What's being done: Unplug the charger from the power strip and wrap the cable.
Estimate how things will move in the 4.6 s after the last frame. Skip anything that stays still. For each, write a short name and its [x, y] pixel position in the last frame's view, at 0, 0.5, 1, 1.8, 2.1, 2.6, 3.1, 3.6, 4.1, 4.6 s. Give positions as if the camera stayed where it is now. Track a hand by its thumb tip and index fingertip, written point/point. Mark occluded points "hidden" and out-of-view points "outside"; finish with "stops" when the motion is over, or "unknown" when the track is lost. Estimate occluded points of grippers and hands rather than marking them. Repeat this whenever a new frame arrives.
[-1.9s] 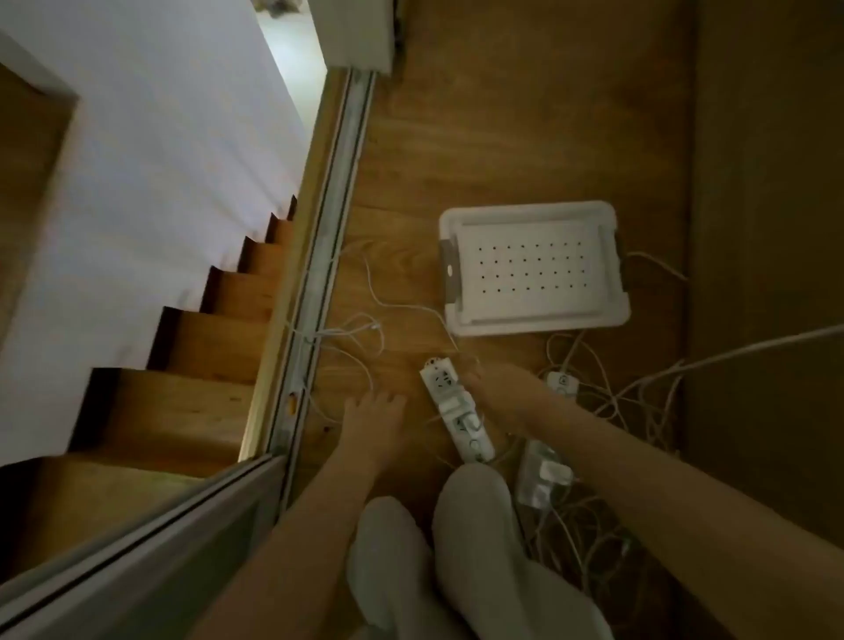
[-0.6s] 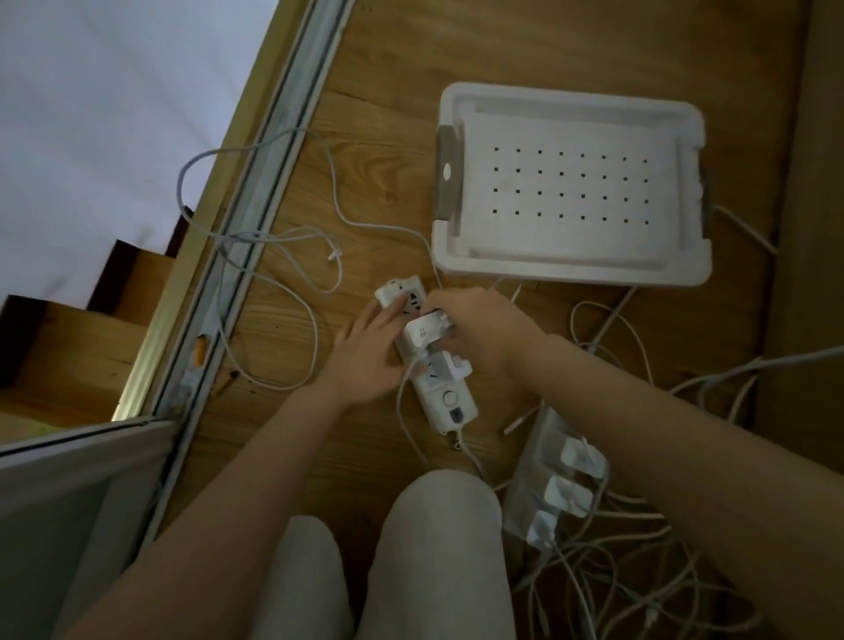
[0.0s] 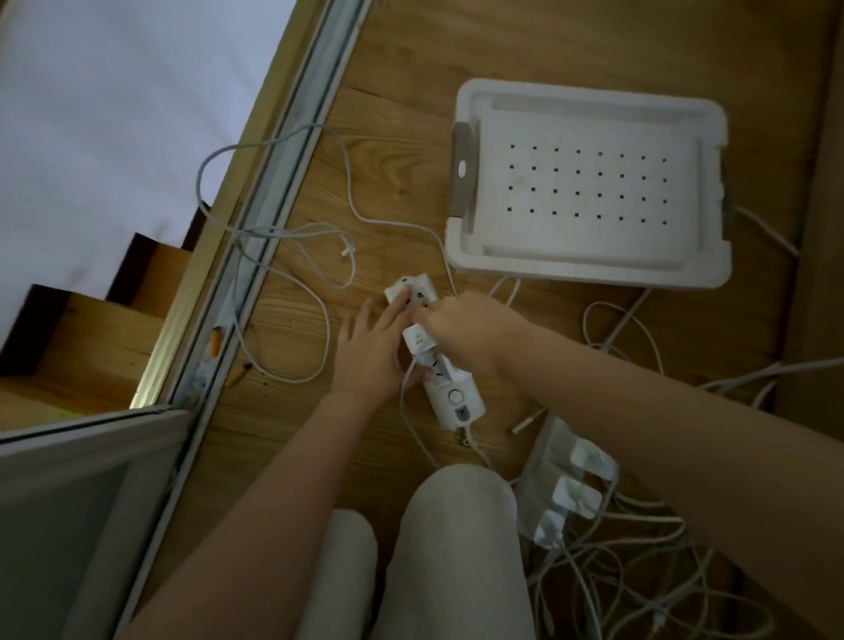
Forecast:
white charger with cable: [421, 338] [429, 287] [392, 215] hidden hidden hidden hidden hidden hidden hidden
left hand: [437, 369]/[419, 295] [430, 357]/[424, 303] [377, 205]/[421, 213] unknown
right hand: [441, 330]/[413, 308] [454, 295]/[426, 264] [452, 261]/[402, 145] unknown

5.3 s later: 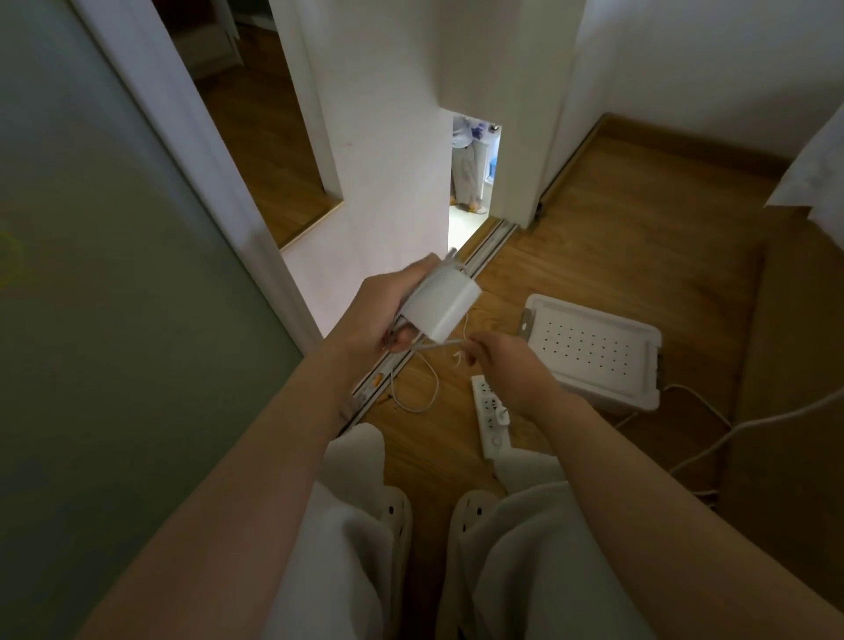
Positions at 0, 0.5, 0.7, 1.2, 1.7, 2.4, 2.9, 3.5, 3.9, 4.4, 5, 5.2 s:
white charger with cable: [440, 301] [411, 327] [416, 295] [402, 270] [420, 267] [409, 287] [407, 279] [428, 286] [428, 357] [417, 311] [432, 274] [429, 260]
left hand: [436, 256]/[448, 295] [431, 302]/[402, 298] [431, 291]/[404, 274] [390, 249]/[375, 261] [399, 247]/[434, 263] [391, 255]/[417, 282] [389, 252]/[420, 276] [421, 247]/[454, 274] [447, 324]/[431, 332] [426, 299]/[406, 289] [415, 252]/[412, 263] [403, 245]/[440, 258]
right hand: [465, 338]/[466, 363] [480, 298]/[489, 335] [488, 293]/[475, 314] [431, 323]/[416, 341] [443, 342]/[436, 358] [432, 398]/[430, 391] [484, 369]/[479, 361] [451, 353]/[449, 374] [476, 335]/[484, 338] [443, 345]/[441, 348] [416, 347]/[418, 357] [416, 350]/[411, 349]

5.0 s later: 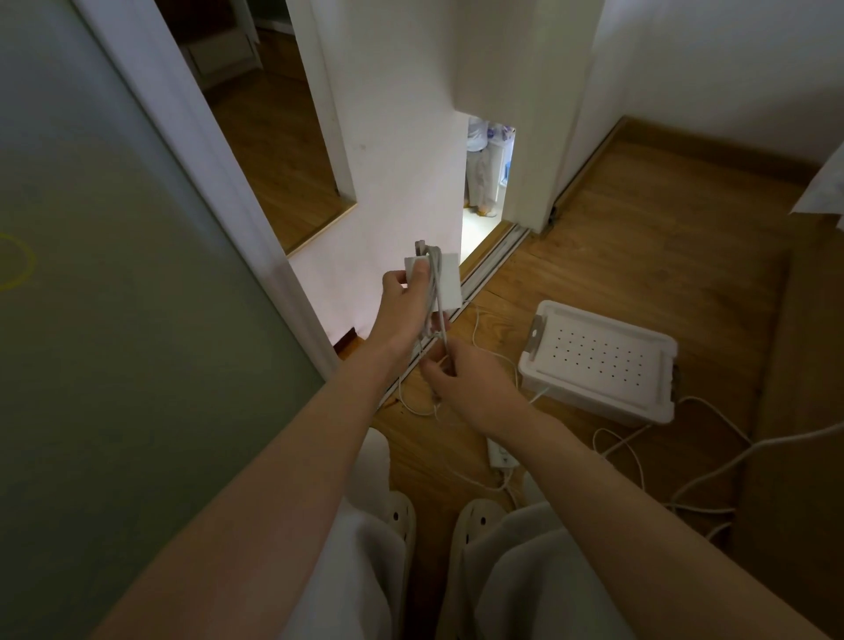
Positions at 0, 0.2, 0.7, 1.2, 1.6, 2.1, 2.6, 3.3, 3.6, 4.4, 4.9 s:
white charger with cable: [437, 281] [433, 267] [400, 263] [412, 261] [391, 261] [462, 299] [450, 290] [439, 330] [432, 304] [444, 340] [437, 339]
left hand: [419, 259]/[417, 269] [408, 251]/[445, 265] [379, 254]/[407, 272] [387, 251]/[419, 268] [372, 254]/[401, 264] [453, 266]/[472, 303] [444, 259]/[470, 299] [450, 307]/[432, 305] [427, 285]/[416, 289] [456, 297]/[452, 325] [446, 313]/[432, 321]
right hand: [418, 355]/[420, 365] [418, 358]/[413, 357] [439, 329]/[429, 328] [423, 362]/[428, 331] [450, 348]/[448, 338] [499, 331]/[496, 330] [440, 361]/[440, 385] [493, 326]/[482, 343] [451, 346]/[438, 347] [474, 347]/[493, 368] [489, 331]/[481, 349]

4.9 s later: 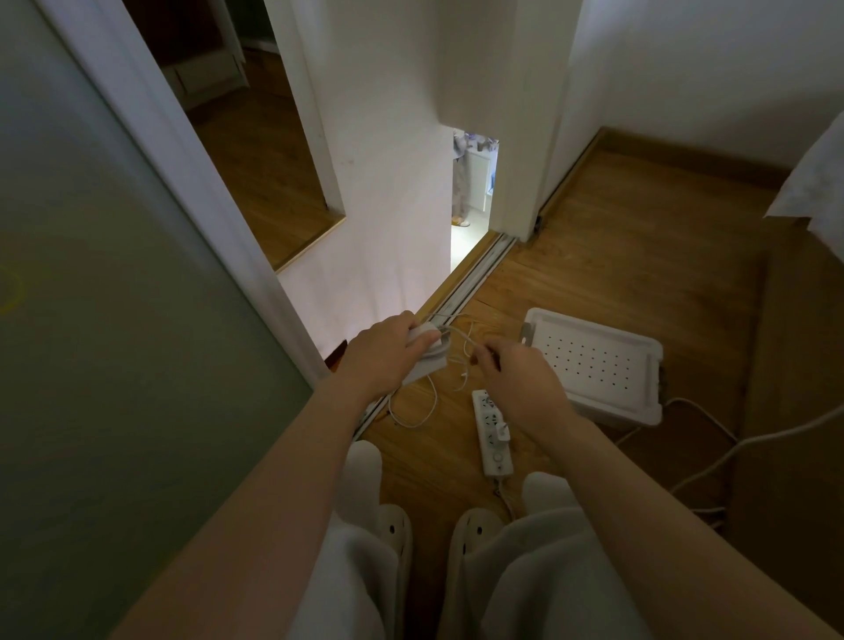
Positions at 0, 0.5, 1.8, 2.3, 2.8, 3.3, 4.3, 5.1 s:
white charger with cable: [427, 351] [424, 326] [432, 375] [430, 320] [418, 288] [439, 312] [464, 316] [434, 306]
left hand: [435, 325]/[421, 333] [419, 299]/[412, 314] [445, 340]/[432, 355] [425, 289]/[411, 301] [391, 263]/[432, 272] [421, 277]/[459, 300] [463, 290]/[460, 293] [442, 289]/[428, 287]
right hand: [478, 341]/[471, 359] [453, 346]/[439, 350] [477, 350]/[487, 361] [437, 362]/[431, 344] [439, 345]/[428, 367] [439, 337]/[432, 351] [470, 331]/[466, 340] [482, 338]/[471, 336]

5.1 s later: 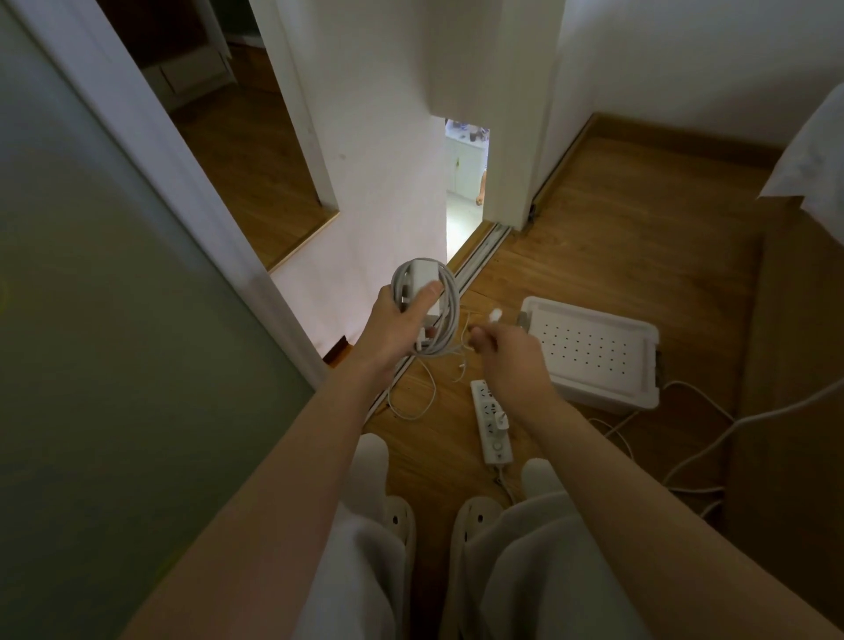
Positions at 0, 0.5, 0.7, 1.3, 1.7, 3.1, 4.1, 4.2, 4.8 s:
white charger with cable: [426, 298] [446, 303] [442, 301] [450, 315] [462, 318] [456, 336] stops
left hand: [433, 280]/[419, 279] [451, 281]/[462, 280] [447, 279]/[463, 282] [457, 291]/[466, 301] [472, 297]/[479, 300] [460, 305]/[461, 318] [454, 290]/[464, 321] [455, 289]/[461, 318] [456, 296]/[471, 321]
right hand: [474, 328]/[464, 327] [492, 329]/[481, 305] [492, 330]/[472, 307] [476, 338]/[477, 318] [488, 345]/[472, 323] [488, 308]/[475, 293] [470, 319]/[467, 293] [469, 321]/[466, 282] [478, 327]/[485, 294]

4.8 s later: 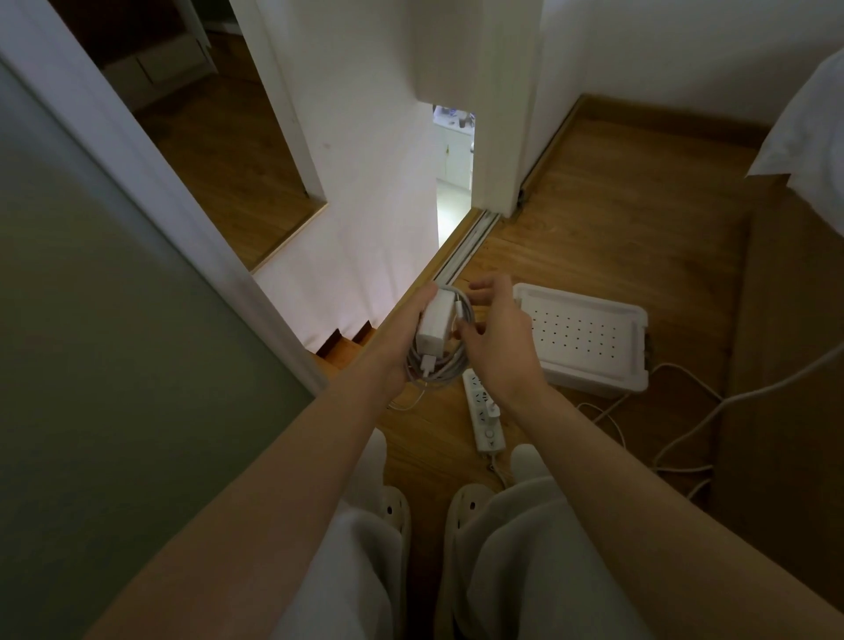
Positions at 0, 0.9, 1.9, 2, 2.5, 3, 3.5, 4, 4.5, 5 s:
white charger with cable: [437, 326] [452, 331] [440, 324] [436, 324] [439, 332] [419, 325] [436, 316] [426, 314] [420, 321] [426, 339]
left hand: [439, 284]/[456, 309] [479, 302]/[461, 304] [448, 287]/[446, 297] [449, 286]/[457, 299] [456, 296]/[469, 311] [422, 296]/[427, 304] [448, 297]/[448, 287] [435, 289]/[444, 292] [431, 297]/[421, 309] [436, 313]/[429, 315]
right hand: [461, 315]/[468, 280] [470, 311]/[467, 288] [465, 295]/[471, 282] [443, 295]/[458, 261] [446, 302]/[441, 311] [463, 289]/[447, 302] [475, 332]/[473, 325] [459, 322]/[449, 316] [454, 300]/[460, 299] [440, 344]/[432, 347]

